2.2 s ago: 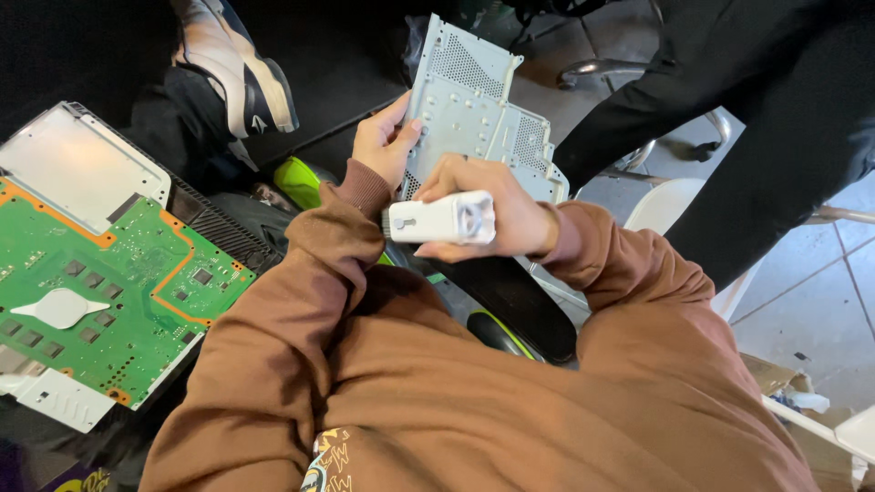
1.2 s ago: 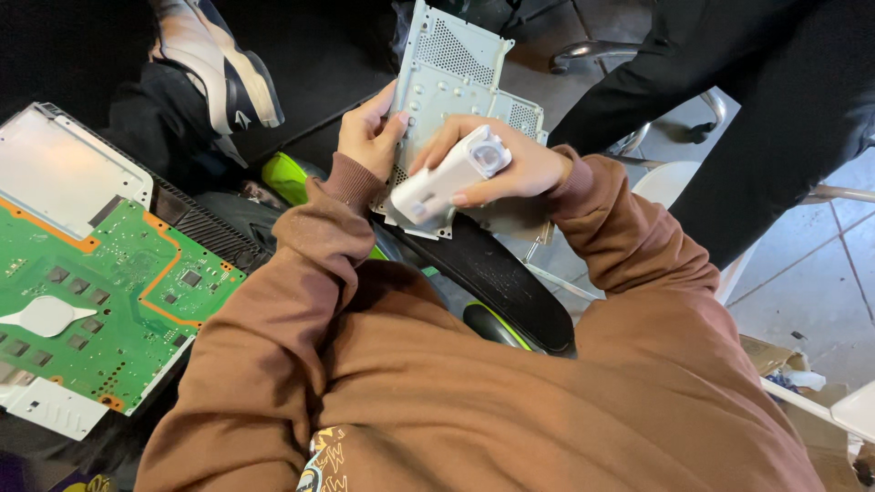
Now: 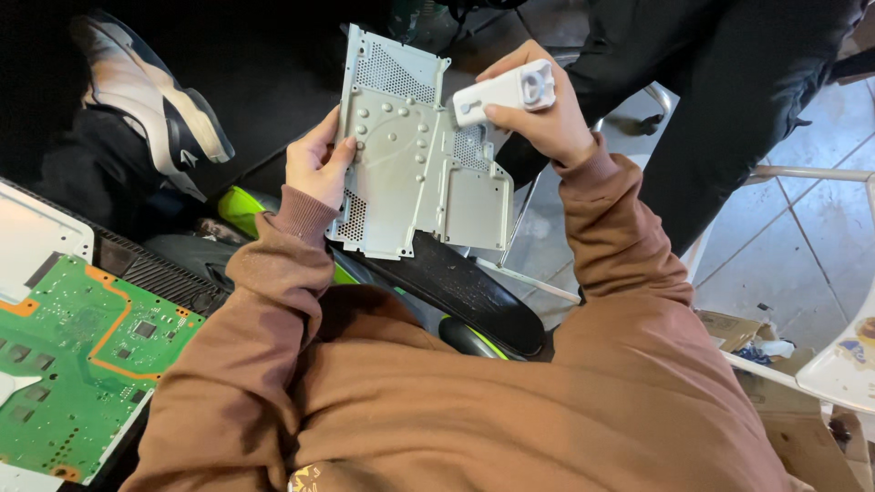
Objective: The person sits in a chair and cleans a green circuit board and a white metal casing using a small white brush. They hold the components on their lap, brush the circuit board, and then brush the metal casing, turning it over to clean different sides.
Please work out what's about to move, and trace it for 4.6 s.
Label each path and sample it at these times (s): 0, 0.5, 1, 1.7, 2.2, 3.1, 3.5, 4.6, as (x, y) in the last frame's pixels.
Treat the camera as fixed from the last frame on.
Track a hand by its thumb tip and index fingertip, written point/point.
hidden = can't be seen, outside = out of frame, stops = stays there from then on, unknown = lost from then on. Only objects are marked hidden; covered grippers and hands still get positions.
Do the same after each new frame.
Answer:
perforated metal casing plate: (407, 153) (409, 155) (407, 155) (405, 154) (403, 153) (412, 156) (415, 154) (366, 78)
small white brush: (502, 94) (486, 99) (484, 141) (486, 152) (461, 166) (391, 42) (385, 13) (587, 126)
left hand: (352, 136)/(350, 101) (352, 137)/(344, 102) (355, 138)/(346, 102) (353, 139)/(344, 102) (351, 137)/(343, 103) (357, 137)/(348, 99) (357, 137)/(349, 99) (310, 108)/(276, 53)
right hand: (485, 115)/(489, 88) (472, 121)/(470, 98) (470, 160)/(462, 130) (461, 187)/(462, 149) (440, 187)/(451, 150) (375, 70)/(391, 32) (368, 40)/(384, 8) (556, 137)/(543, 113)

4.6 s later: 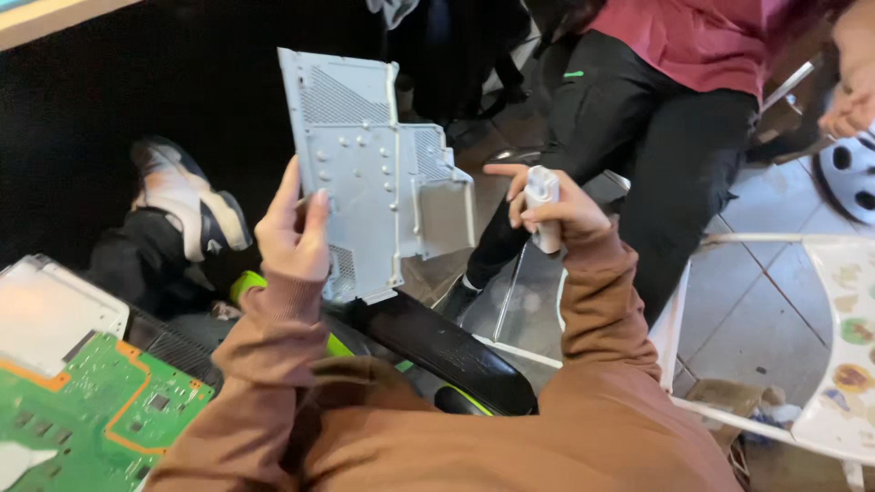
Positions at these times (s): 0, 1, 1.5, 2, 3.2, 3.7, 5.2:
perforated metal casing plate: (369, 178) (322, 143) (353, 200) (409, 169) (450, 254) (449, 252) (435, 270)
small white brush: (543, 205) (501, 208) (484, 260) (511, 205) (454, 206) (431, 177) (440, 205)
left hand: (325, 200)/(302, 163) (203, 191)/(209, 130) (226, 208)/(276, 172) (338, 229)/(333, 174) (422, 267)/(427, 229) (420, 267)/(427, 237) (401, 264)/(405, 240)
right hand: (519, 215)/(508, 197) (460, 226)/(471, 170) (455, 248)/(471, 233) (492, 186)/(507, 169) (432, 213)/(447, 176) (404, 213)/(416, 175) (433, 219)/(427, 194)

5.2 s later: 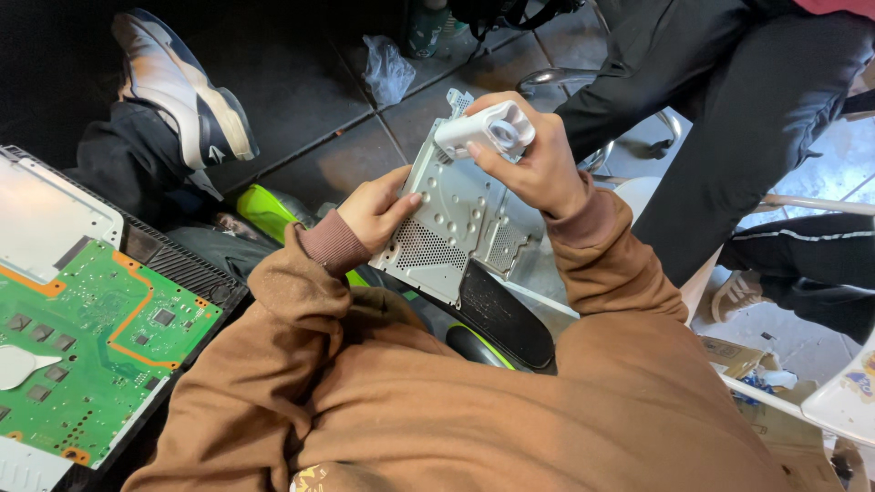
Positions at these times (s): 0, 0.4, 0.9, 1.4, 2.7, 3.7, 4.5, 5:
perforated metal casing plate: (461, 208) (465, 211) (461, 211) (463, 215) (461, 222) (465, 210) (480, 194) (476, 199)
small white brush: (481, 131) (483, 165) (472, 159) (464, 169) (443, 164) (451, 119) (509, 57) (507, 53)
left hand: (424, 197)/(430, 169) (440, 228)/(427, 172) (442, 249)/(432, 171) (442, 247)/(433, 170) (441, 246)/(434, 180) (434, 247)/(439, 177) (439, 248)/(447, 179) (437, 247)/(445, 183)
right hand: (471, 148)/(467, 115) (474, 165)/(468, 141) (453, 184)/(448, 153) (449, 183)/(442, 154) (426, 201)/(428, 134) (428, 137)/(454, 101) (477, 67)/(509, 44) (475, 69)/(504, 40)

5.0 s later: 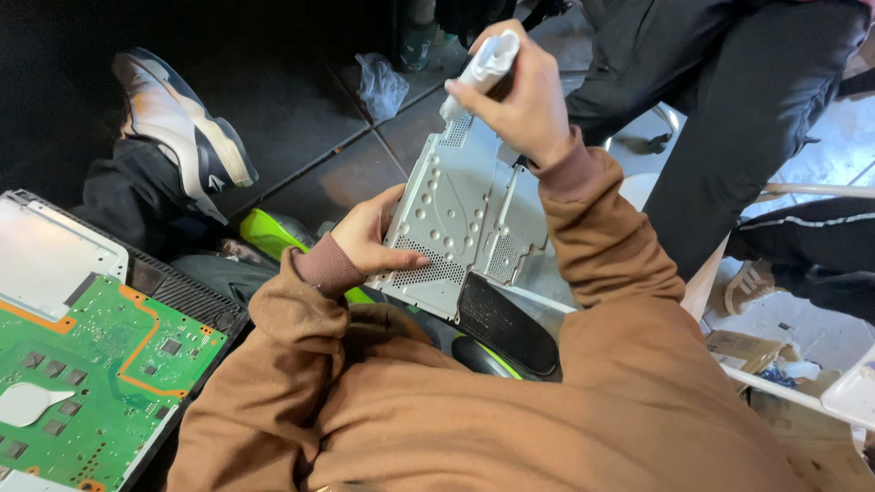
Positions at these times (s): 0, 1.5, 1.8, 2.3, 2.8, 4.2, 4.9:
small white brush: (480, 74) (561, 141) (577, 130) (555, 172) (572, 225) (562, 241) (512, 298)
right hand: (450, 91)/(476, 61) (544, 147)/(557, 123) (562, 134)/(575, 112) (524, 193)/(541, 167) (548, 246)/(551, 220) (533, 262)/(548, 231) (493, 320)/(500, 272)

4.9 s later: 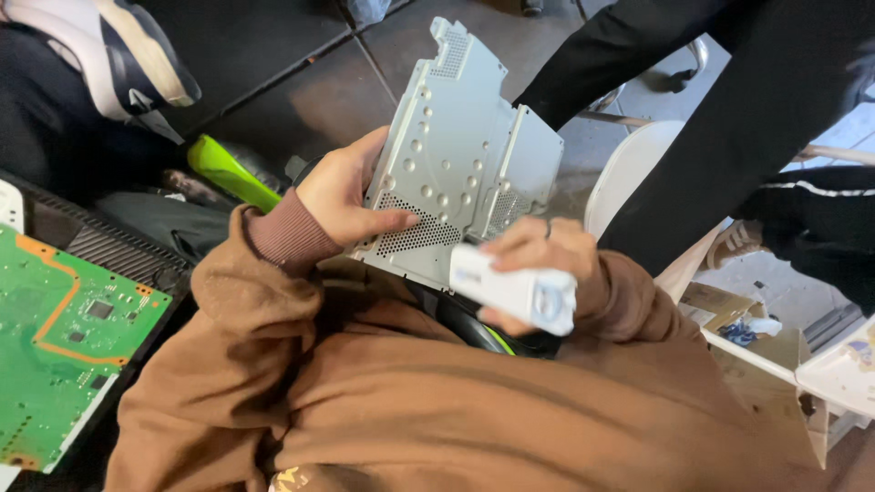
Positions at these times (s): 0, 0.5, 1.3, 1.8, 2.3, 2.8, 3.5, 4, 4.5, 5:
perforated metal casing plate: (458, 161) (445, 159) (441, 138) (432, 143) (432, 199) (426, 208) (427, 214) (442, 194) (450, 191) (455, 185)
small white brush: (511, 287) (460, 263) (408, 215) (393, 228) (424, 179) (408, 175) (417, 176) (432, 94) (452, 45) (489, 43)
left hand: (419, 220)/(421, 137) (408, 159)/(412, 136) (409, 150)/(425, 125) (406, 151)/(422, 120) (396, 200)/(422, 135) (385, 269)/(430, 166) (371, 272)/(428, 163) (410, 224)/(411, 154) (411, 225)/(412, 154) (411, 228)/(418, 151)
right hand: (486, 309)/(501, 256) (433, 285)/(445, 233) (379, 247)/(392, 195) (358, 239)/(378, 186) (391, 195)/(422, 143) (373, 196)/(395, 141) (385, 199)/(403, 151) (390, 121)/(424, 86) (419, 64)/(452, 32) (450, 44)/(479, 18)

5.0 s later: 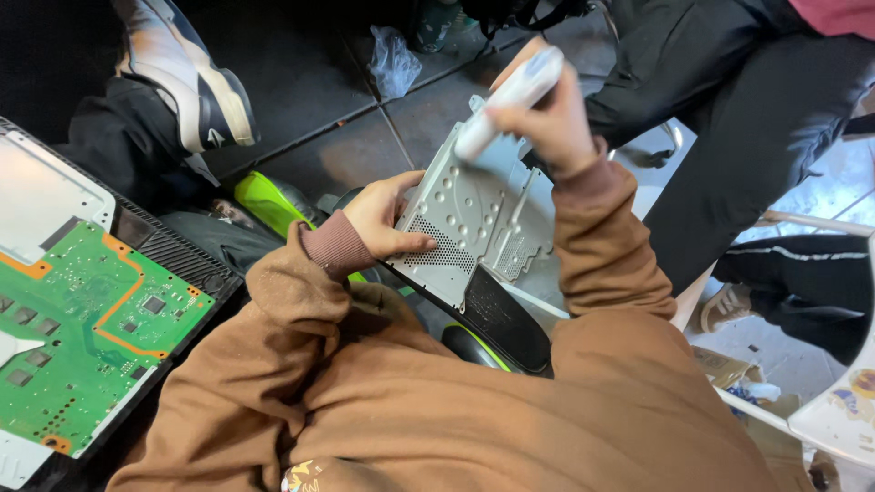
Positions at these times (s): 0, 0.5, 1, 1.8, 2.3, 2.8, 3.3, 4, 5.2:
small white brush: (509, 102) (499, 130) (504, 194) (591, 239) (600, 212) (602, 213) (605, 195) (592, 201) (566, 90)
right hand: (479, 101)/(502, 85) (463, 165)/(486, 129) (482, 212)/(492, 171) (568, 253)/(577, 226) (581, 223)/(596, 202) (581, 205)/(598, 192) (577, 198)/(599, 188) (569, 191)/(591, 178) (542, 103)/(558, 86)

